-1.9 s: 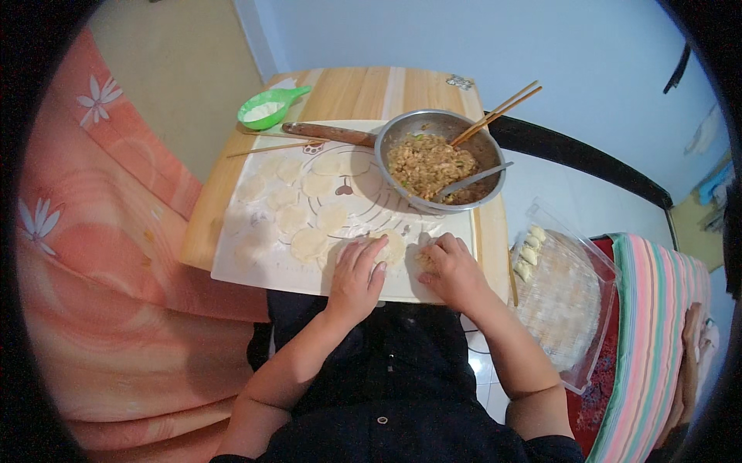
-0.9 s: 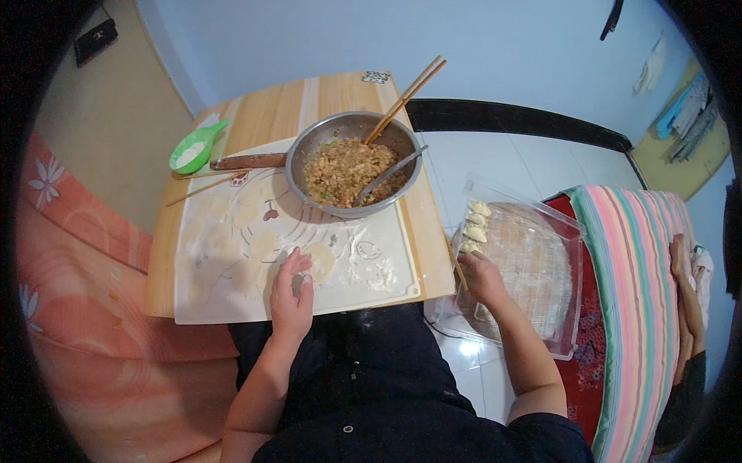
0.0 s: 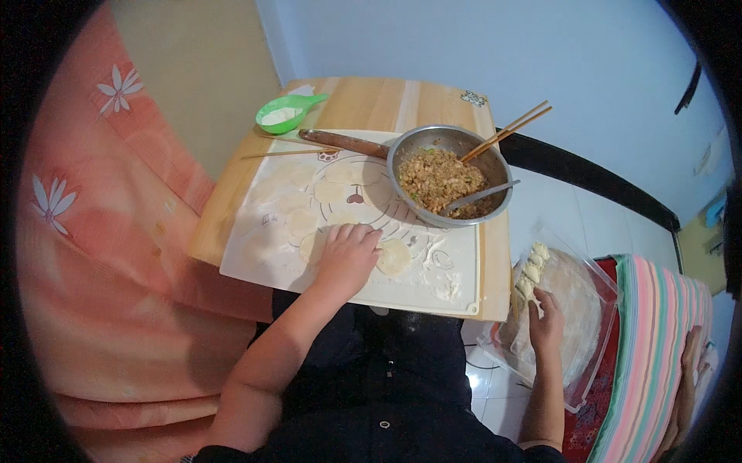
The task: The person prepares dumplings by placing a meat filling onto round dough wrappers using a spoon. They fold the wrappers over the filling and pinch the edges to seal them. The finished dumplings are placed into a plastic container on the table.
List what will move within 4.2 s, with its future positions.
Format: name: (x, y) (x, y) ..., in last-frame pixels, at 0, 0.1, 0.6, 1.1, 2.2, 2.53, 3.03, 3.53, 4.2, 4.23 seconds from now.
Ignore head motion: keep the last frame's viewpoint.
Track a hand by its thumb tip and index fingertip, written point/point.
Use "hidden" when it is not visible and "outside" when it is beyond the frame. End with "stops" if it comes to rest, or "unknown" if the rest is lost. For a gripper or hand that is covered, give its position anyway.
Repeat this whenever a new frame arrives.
round dough wrapper: (393, 257) (393, 257) (406, 258) (415, 251) (392, 257) (384, 238) (420, 255) (400, 249) (376, 232) (377, 232)
flat metal filling spatula: (480, 196) (480, 196) (480, 196) (480, 196) (480, 196) (480, 196) (480, 196) (480, 196) (467, 204) (465, 205)
left hand: (377, 253)/(378, 236) (380, 253)/(377, 239) (403, 249)/(396, 241) (399, 246)/(405, 241) (385, 242)/(403, 239) (383, 237)/(395, 231) (404, 263)/(411, 238) (391, 241)/(405, 241) (362, 227)/(380, 226) (363, 226)/(381, 226)
right hand: (532, 303)/(536, 289) (539, 302)/(542, 291) (436, 259)/(434, 244) (433, 244)/(427, 244) (409, 262)/(401, 238) (449, 264)/(448, 243) (440, 242)/(420, 249) (474, 238)/(476, 218) (490, 206)/(485, 196) (486, 207)/(481, 197)

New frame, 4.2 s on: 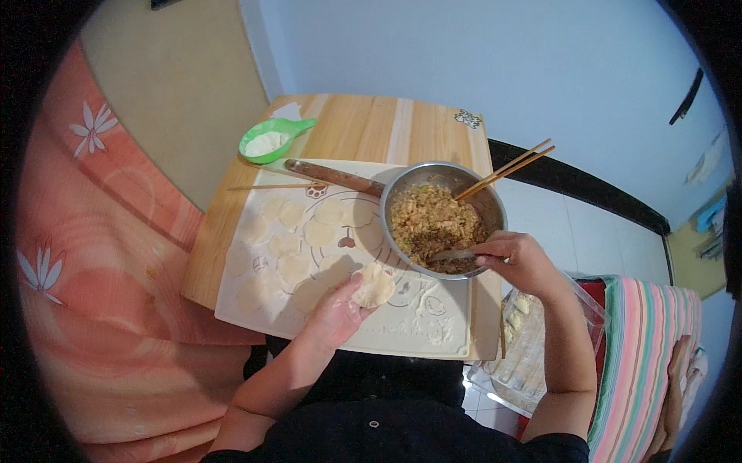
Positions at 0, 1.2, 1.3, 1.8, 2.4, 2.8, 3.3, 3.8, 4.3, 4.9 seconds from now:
round dough wrapper: (372, 286) (372, 288) (372, 288) (406, 281) (406, 282) (409, 281) (406, 283) (399, 291) (396, 292) (399, 280)
flat metal filling spatula: (461, 253) (455, 261) (457, 260) (460, 259) (436, 301) (460, 273) (443, 296) (438, 313) (433, 313) (445, 297)
left hand: (357, 274)/(375, 270) (358, 278)/(372, 272) (358, 278)/(371, 272) (389, 267)/(406, 262) (387, 264)/(405, 257) (387, 264)/(406, 257) (386, 265)/(405, 257) (375, 275)/(396, 268) (372, 278)/(394, 272) (375, 264)/(402, 259)
right hand: (482, 259)/(478, 248) (484, 258)/(469, 261) (492, 254)/(476, 259) (501, 254)/(486, 257) (470, 324)/(463, 314) (488, 283)/(476, 278) (474, 324)/(469, 312) (485, 329)/(470, 320) (466, 351)/(460, 339) (471, 343)/(472, 333)

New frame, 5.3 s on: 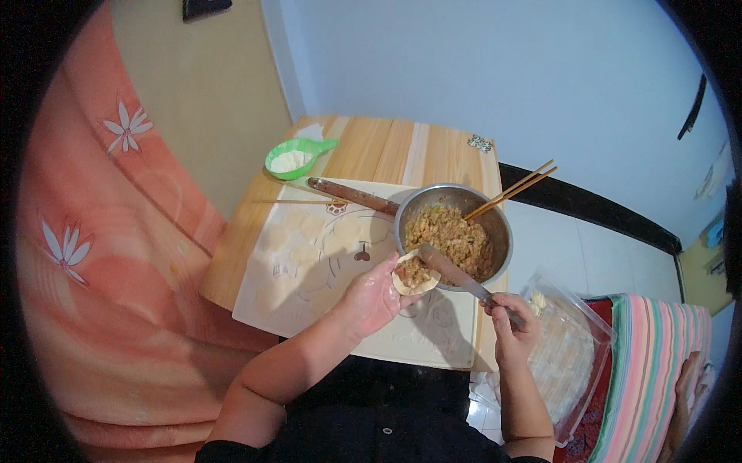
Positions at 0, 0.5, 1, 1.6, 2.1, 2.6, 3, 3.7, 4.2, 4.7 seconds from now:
round dough wrapper: (415, 273) (422, 266) (427, 259) (433, 257) (432, 258) (425, 255) (425, 261) (425, 258) (428, 259) (421, 253)
flat metal filling spatula: (459, 277) (463, 276) (473, 270) (482, 266) (483, 270) (484, 274) (469, 273) (485, 274) (475, 270) (475, 279)
left hand: (394, 254)/(420, 257) (405, 249)/(428, 250) (408, 247)/(424, 246) (421, 245)/(431, 241) (419, 244)/(432, 241) (412, 243)/(425, 240) (414, 246)/(428, 243) (408, 253)/(425, 242) (417, 256)/(428, 243) (409, 249)/(419, 236)
right hand: (495, 310)/(495, 300) (496, 299)/(494, 288) (506, 298)/(505, 288) (513, 297)/(510, 287) (510, 297)/(509, 288) (512, 304)/(511, 295) (502, 303)/(501, 293) (506, 295)/(506, 286) (497, 297)/(496, 288) (499, 312)/(498, 300)

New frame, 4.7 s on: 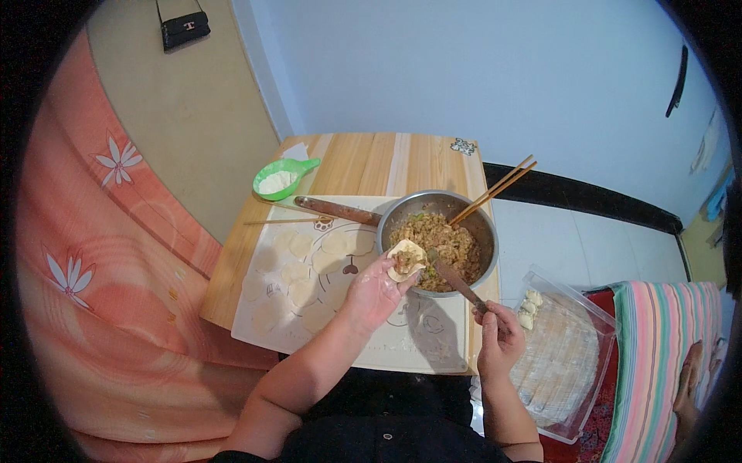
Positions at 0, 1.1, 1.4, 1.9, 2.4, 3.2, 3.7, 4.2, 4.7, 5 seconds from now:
round dough wrapper: (406, 262) (413, 287) (409, 302) (400, 312) (401, 326) (388, 335) (387, 337) (384, 345) stops
left hand: (392, 259)/(403, 245) (398, 286)/(409, 270) (395, 302)/(405, 285) (381, 310)/(401, 296) (381, 320)/(405, 308) (389, 335)/(395, 307) (390, 346)/(394, 311) (388, 354)/(392, 313) (384, 354)/(389, 306) (388, 354)/(393, 307)
right hand: (487, 314)/(486, 303) (449, 314)/(449, 295) (430, 311)/(428, 295) (413, 346)/(409, 328) (410, 351)/(404, 343) (399, 345)/(401, 338) (407, 342)/(410, 327) (403, 352)/(408, 344) stops

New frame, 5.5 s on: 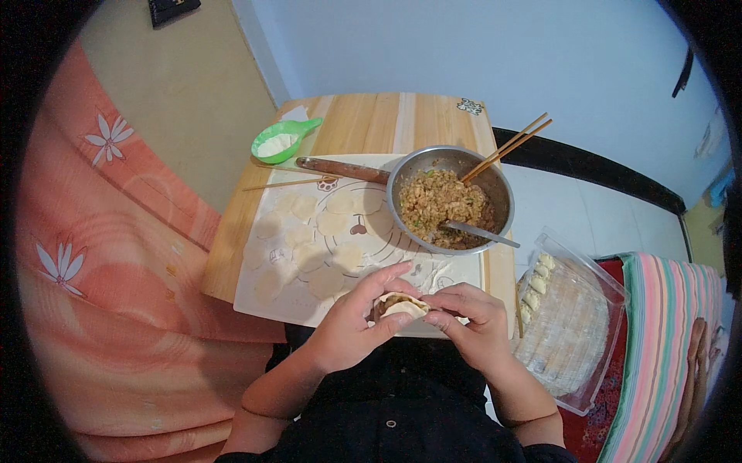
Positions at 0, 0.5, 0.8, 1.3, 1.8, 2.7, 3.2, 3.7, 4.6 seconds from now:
round dough wrapper: (402, 308) (403, 316) (408, 318) (424, 323) (431, 300) (415, 293) (407, 274) (398, 278) (395, 256)
left hand: (408, 317)/(407, 265) (410, 327)/(414, 271) (416, 331)/(422, 281) (429, 337)/(430, 311) (437, 323)/(442, 274) (420, 313)/(427, 277) (411, 290)/(418, 266) (407, 291)/(417, 266) (396, 267)/(406, 244)
right hand: (429, 317)/(428, 301) (431, 319)/(432, 306) (433, 323)/(435, 313) (443, 321)/(444, 312) (454, 307)/(457, 300) (431, 306)/(430, 295) (424, 281)/(425, 265) (413, 285)/(408, 275) (404, 270)/(402, 251)

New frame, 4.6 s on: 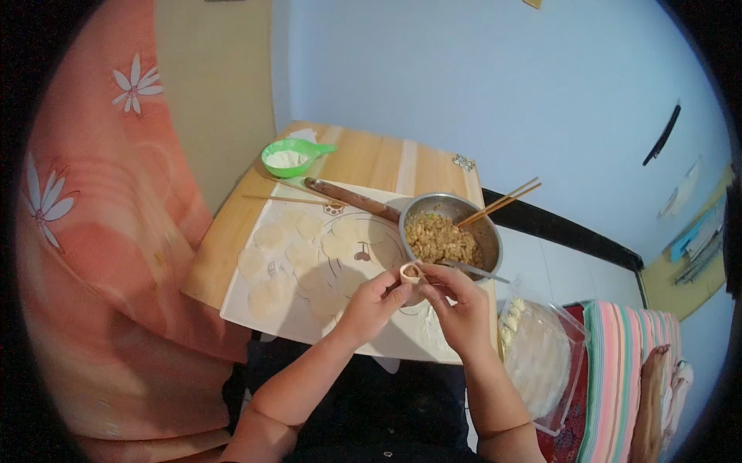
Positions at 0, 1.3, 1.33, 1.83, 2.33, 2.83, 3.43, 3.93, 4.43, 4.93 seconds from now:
round dough wrapper: (412, 277) (381, 276) (382, 275) (378, 276) (379, 284) (380, 286) (364, 272) (363, 267) (379, 292) (377, 291)
left hand: (409, 288)/(416, 270) (381, 281)/(390, 271) (381, 281)/(390, 271) (372, 274)/(379, 265) (379, 282)/(385, 271) (376, 281)/(380, 266) (351, 264)/(365, 255) (357, 266)/(360, 252) (373, 280)/(378, 270) (373, 281)/(377, 270)
right hand: (424, 288)/(424, 271) (392, 274)/(388, 261) (391, 274)/(387, 262) (386, 267)/(387, 252) (384, 274)/(383, 254) (384, 268)/(380, 249) (380, 278)/(380, 247) (371, 285)/(386, 234) (386, 277)/(384, 266) (385, 279)/(384, 270)

